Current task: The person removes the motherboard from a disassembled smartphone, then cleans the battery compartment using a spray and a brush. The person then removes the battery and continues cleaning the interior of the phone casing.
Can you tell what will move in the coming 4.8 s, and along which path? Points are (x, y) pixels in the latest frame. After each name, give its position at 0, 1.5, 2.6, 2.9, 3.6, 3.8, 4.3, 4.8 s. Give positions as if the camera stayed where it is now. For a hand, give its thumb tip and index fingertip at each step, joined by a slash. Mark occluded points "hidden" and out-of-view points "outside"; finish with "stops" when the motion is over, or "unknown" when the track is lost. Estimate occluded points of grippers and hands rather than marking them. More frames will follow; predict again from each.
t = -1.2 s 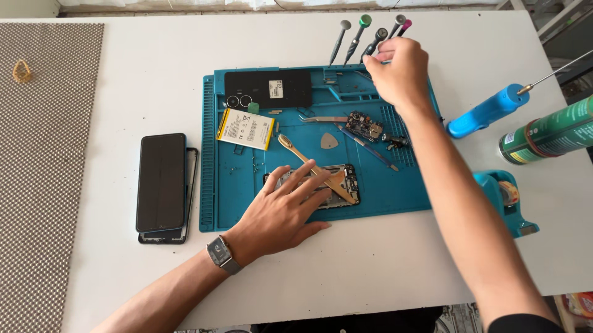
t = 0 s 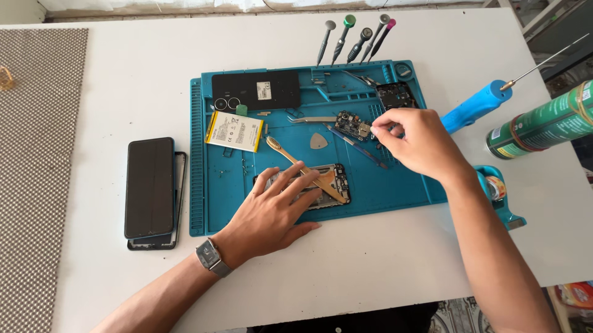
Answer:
grey precision screwdriver: hidden (271, 165) (252, 150) (234, 153) (231, 158) (233, 156) (236, 153) (227, 152)
left hand: (318, 226)/(317, 194) (315, 237)/(311, 228) (196, 170)/(205, 163) (181, 161)/(196, 154) (210, 185)/(208, 176) (212, 185)/(208, 178) (216, 188)/(212, 179) (191, 155)/(195, 157)
right hand: (374, 130)/(375, 125) (272, 172)/(272, 163) (253, 157)/(252, 147) (238, 160)/(237, 149) (236, 162)/(237, 154) (239, 157)/(238, 151) (240, 149)/(240, 145) (227, 153)/(231, 148)

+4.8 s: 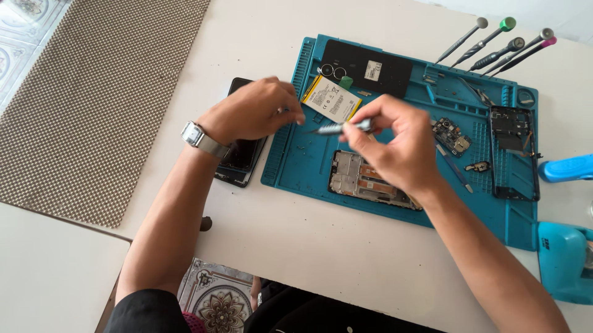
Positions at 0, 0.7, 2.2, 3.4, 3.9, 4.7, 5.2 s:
grey precision screwdriver: (341, 129) (344, 125) (482, 164) (459, 165) stops
wooden toothbrush: (403, 176) (403, 176) (403, 176) (419, 172) (559, 155) (515, 151) (526, 140)
left hand: (296, 118)/(297, 121) (310, 146)/(310, 136) (361, 171)/(353, 158) (384, 221)/(376, 202) (407, 226)/(429, 183) (406, 215)/(416, 177) (405, 215)/(413, 179)
right hand: (346, 129)/(350, 126) (355, 125)/(357, 121) (485, 167)/(495, 158) (419, 204)/(428, 195) (552, 173)/(559, 163) (489, 181)/(514, 189) (526, 171)/(529, 168)

